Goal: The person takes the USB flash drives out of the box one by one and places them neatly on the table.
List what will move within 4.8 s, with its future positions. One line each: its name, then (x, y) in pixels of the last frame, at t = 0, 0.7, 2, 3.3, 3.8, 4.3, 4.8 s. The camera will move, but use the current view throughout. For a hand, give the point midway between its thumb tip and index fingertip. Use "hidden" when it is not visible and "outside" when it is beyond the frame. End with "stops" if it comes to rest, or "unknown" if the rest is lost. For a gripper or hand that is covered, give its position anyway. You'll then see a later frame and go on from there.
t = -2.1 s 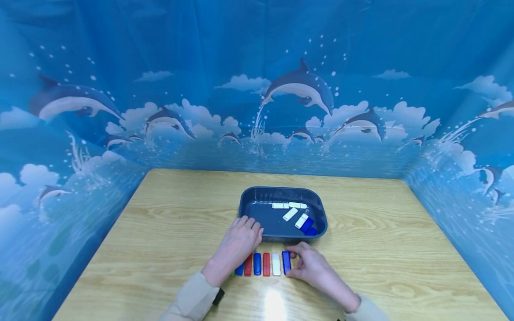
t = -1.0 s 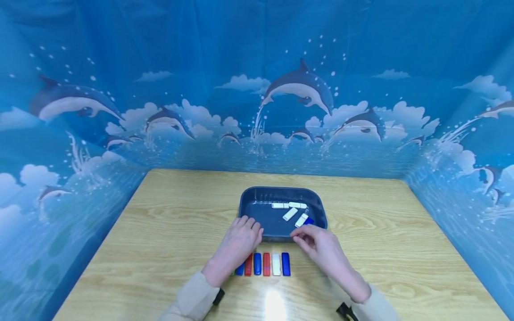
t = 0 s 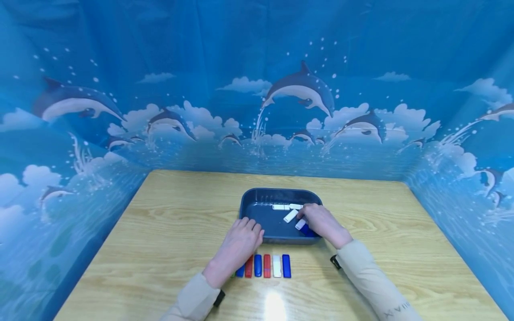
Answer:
white USB flash drive: (301, 224) (296, 222) (303, 228) (299, 264) stops
right hand: (302, 218) (298, 221) (302, 230) (296, 264) (295, 261) (298, 244) (299, 212)

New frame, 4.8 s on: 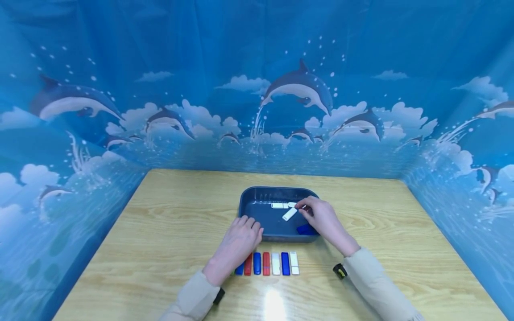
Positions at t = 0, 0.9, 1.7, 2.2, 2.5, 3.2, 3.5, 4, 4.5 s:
white USB flash drive: (289, 214) (289, 217) (289, 212) (296, 213) (300, 218) (313, 243) (310, 255) (306, 263) (304, 263)
right hand: (297, 210) (289, 215) (289, 213) (296, 212) (300, 219) (312, 240) (309, 252) (304, 261) (303, 262)

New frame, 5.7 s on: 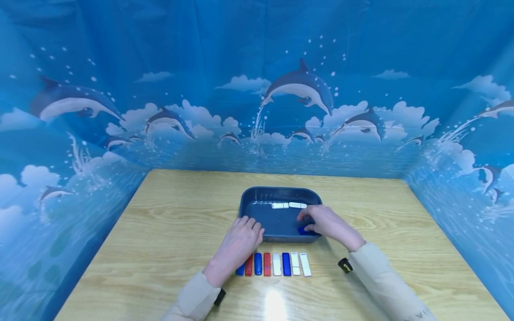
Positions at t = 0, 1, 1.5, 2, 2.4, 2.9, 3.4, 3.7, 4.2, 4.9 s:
blue USB flash drive: (304, 229) (299, 223) (302, 216) (311, 219) (316, 234) (318, 257) (317, 262) stops
right hand: (300, 226) (299, 224) (301, 217) (312, 218) (314, 231) (316, 253) (314, 259) (314, 260) (315, 252) (302, 225)

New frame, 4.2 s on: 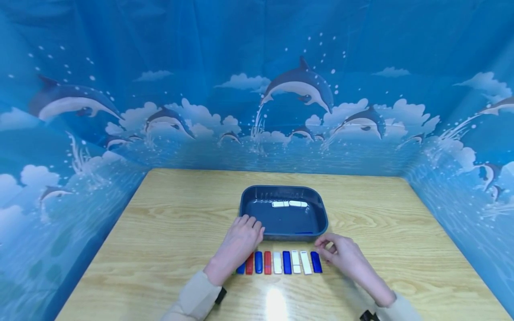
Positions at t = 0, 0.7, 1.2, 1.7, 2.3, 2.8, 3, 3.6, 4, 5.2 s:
blue USB flash drive: (304, 233) (304, 233) (300, 231) (297, 229) (295, 217) (303, 216) (309, 221) (329, 244) (328, 257) (326, 262)
right hand: (316, 250) (302, 223) (297, 232) (294, 230) (293, 216) (302, 210) (308, 214) (327, 239) (325, 253) (331, 225)

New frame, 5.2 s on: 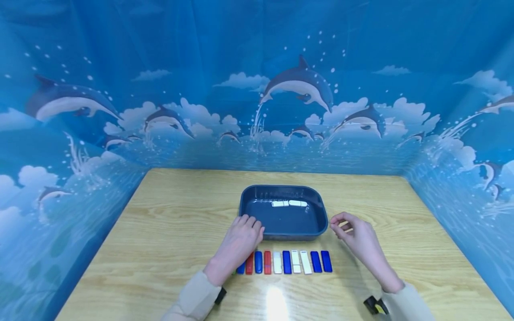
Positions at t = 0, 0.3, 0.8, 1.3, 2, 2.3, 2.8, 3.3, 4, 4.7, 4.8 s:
rounded white USB flash drive: (298, 203) (298, 203) (298, 203) (296, 204) (299, 211) (297, 210) (303, 204) (313, 211) (336, 233) (336, 262) (336, 262)
right hand: (331, 224) (317, 211) (299, 203) (297, 205) (299, 211) (296, 209) (300, 202) (311, 206) (335, 229) (335, 258) (334, 259)

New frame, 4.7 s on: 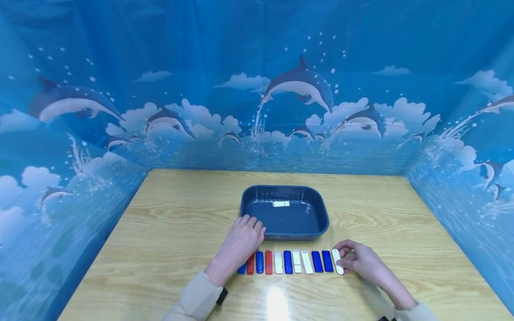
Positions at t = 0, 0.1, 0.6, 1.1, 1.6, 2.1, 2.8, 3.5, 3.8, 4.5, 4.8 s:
white USB flash drive: (281, 203) (281, 203) (281, 203) (281, 203) (281, 203) (280, 204) (283, 215) (289, 211) (296, 204) (323, 210) (334, 221)
right hand: (336, 258) (335, 259) (338, 249) (329, 222) (294, 210) (283, 208) (284, 212) (289, 212) (295, 203) (322, 206) (332, 217)

